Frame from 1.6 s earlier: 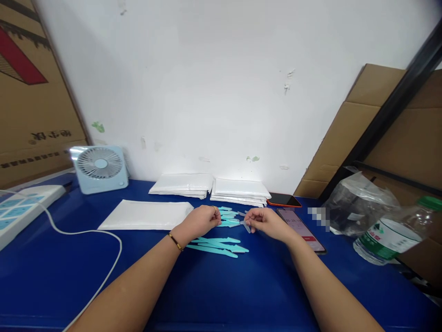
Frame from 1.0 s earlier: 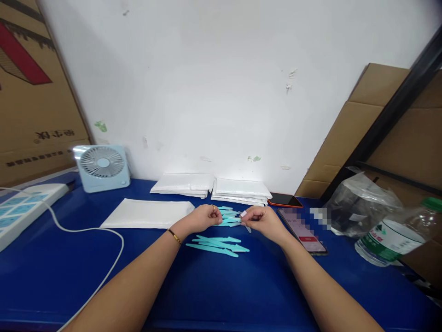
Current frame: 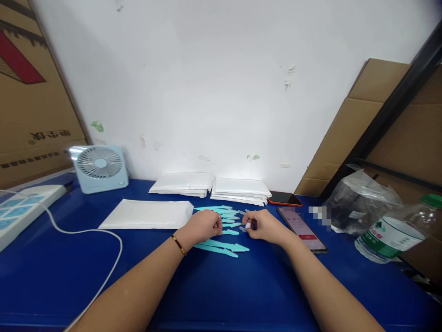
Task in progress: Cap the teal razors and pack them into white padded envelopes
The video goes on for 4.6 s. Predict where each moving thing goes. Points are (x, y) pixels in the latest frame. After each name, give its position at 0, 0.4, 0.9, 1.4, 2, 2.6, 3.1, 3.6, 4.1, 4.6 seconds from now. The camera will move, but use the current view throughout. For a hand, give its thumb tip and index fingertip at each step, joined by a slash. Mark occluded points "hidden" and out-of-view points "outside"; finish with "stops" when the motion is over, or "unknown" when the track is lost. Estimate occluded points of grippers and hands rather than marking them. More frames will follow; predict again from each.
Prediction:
teal razor: hidden hidden (224, 245) (228, 244) (226, 215) (227, 213) (229, 218) hidden hidden hidden
teal razor: (225, 245) (225, 245) (225, 245) (225, 245) (225, 245) (225, 245) (225, 245) (227, 244) (225, 224) hidden
clear razor cap: hidden hidden hidden hidden hidden hidden hidden (250, 212) (249, 224) hidden
left hand: (220, 233)/(220, 233) (221, 234)/(221, 234) (223, 233)/(222, 233) (225, 250)/(223, 245) (227, 217)/(226, 225) (222, 215)/(220, 228) (228, 218)/(227, 226) (225, 249)/(222, 243) (223, 226)/(219, 227) (221, 239)/(222, 227)
right hand: (251, 231)/(244, 228) (247, 232)/(242, 233) (238, 235)/(238, 235) (262, 214)/(261, 213) (255, 211)/(253, 210) (249, 217)/(247, 214) (244, 218)/(241, 216) (252, 213)/(253, 214) (254, 226)/(252, 226) (240, 205)/(242, 209)

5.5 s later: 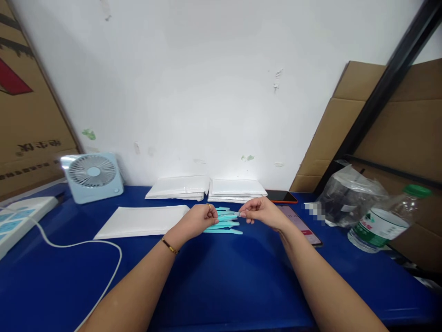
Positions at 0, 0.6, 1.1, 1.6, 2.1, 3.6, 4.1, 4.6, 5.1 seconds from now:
white padded envelope: (142, 221) (142, 221) (142, 221) (142, 221) (142, 221) (144, 221) (192, 269) (193, 266) (179, 274)
bunch of teal razors: (224, 221) (224, 221) (224, 223) (228, 224) (226, 224) (265, 265) (276, 244) (258, 256) (245, 265)
left hand: (219, 220)/(216, 221) (222, 221)/(218, 222) (220, 236)/(219, 214) (224, 232)/(224, 226) (233, 224)/(233, 215) (158, 221)/(165, 217) (211, 295)/(225, 226) (218, 283)/(229, 230) (214, 296)/(224, 234)
right hand: (241, 215)/(239, 213) (235, 219)/(234, 217) (231, 237)/(225, 210) (237, 229)/(229, 219) (216, 202)/(218, 208) (250, 269)/(262, 274) (270, 259)/(276, 256) (271, 255)/(267, 249) (262, 260)/(256, 256)

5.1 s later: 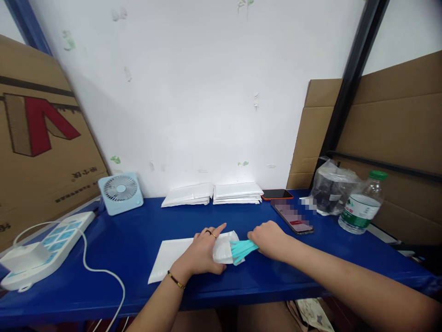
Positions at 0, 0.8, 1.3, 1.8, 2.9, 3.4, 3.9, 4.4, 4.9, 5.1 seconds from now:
white padded envelope: (195, 255) (198, 258) (198, 254) (204, 257) (211, 254) (213, 255) (214, 256) (225, 247) (224, 234) (237, 232)
left hand: (223, 271)/(226, 225) (227, 269)/(229, 225) (197, 250)/(188, 225) (175, 245)/(169, 234) (188, 251)/(180, 236) (187, 252)/(180, 237) (217, 267)/(220, 245) (241, 284)/(238, 280) (239, 259)/(230, 243) (243, 252)/(230, 229)
right hand: (259, 243)/(255, 241) (242, 249)/(239, 244) (256, 228)/(249, 219) (257, 227)/(250, 223) (260, 226)/(250, 218) (255, 252)/(254, 253) (263, 244)/(250, 242) (265, 267)/(263, 269) (249, 221)/(251, 224) (249, 204)/(250, 207)

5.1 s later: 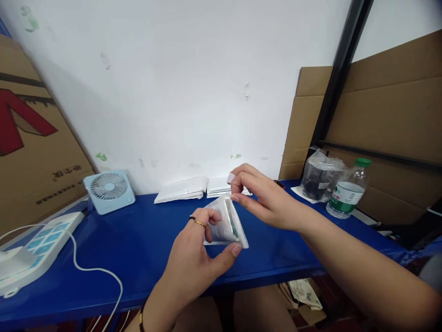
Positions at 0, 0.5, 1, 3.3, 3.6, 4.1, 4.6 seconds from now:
white padded envelope: hidden (241, 219) (237, 213) (251, 168) (209, 176) (171, 176) (171, 179)
white padded envelope: (220, 184) (220, 184) (220, 184) (220, 184) (220, 184) (220, 184) (187, 164)
left hand: (233, 243)/(221, 221) (234, 180)/(228, 189) (228, 241)/(232, 242) unknown
right hand: (238, 196)/(239, 199) (237, 165)/(240, 167) (261, 242)/(258, 243) (264, 202)/(256, 205) (231, 188)/(229, 192) (207, 177)/(209, 174) (244, 169)/(247, 171)

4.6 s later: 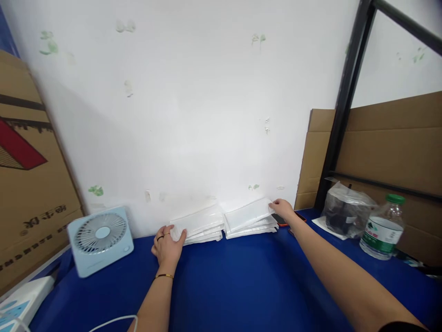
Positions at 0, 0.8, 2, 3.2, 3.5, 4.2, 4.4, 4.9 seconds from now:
white padded envelope: (197, 221) (226, 227) stops
white padded envelope: (249, 214) (283, 255) (254, 247) (202, 266) (190, 270) (187, 289) stops
bunch of teal razors: hidden hidden (294, 257) (283, 264) (283, 263) (285, 271) (280, 275) (279, 275)
teal razor: hidden hidden hidden (258, 272) (258, 272) (271, 313) (272, 291) (265, 262)
left hand: (182, 230)/(173, 226) (268, 281)/(268, 237) (259, 251)/(260, 236) unknown
right hand: (269, 202)/(272, 204) (324, 244)/(325, 232) (293, 233)/(290, 241) (297, 233)/(291, 238) (291, 233)/(286, 240) (330, 315)/(280, 247) (298, 301)/(261, 247) (285, 296)/(268, 268)

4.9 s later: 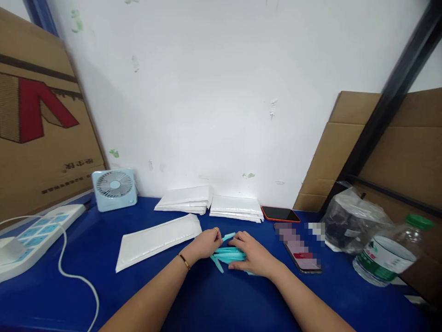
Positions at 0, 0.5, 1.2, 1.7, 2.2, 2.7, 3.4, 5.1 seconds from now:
bunch of teal razors: (230, 255) (235, 263) stops
teal razor: (221, 240) (226, 231) (225, 230) (225, 230) (225, 230) hidden hidden hidden
teal razor: hidden hidden hidden (237, 256) (233, 246) (226, 234) hidden hidden
left hand: (222, 241)/(220, 243) (227, 232)/(226, 233) (219, 234)/(219, 232) (224, 243)/(223, 243) (231, 249)/(228, 245) (224, 241)/(221, 237) (227, 253)/(225, 250) (227, 257)/(225, 255)
right hand: (231, 272)/(229, 248) (247, 232)/(248, 234) unknown

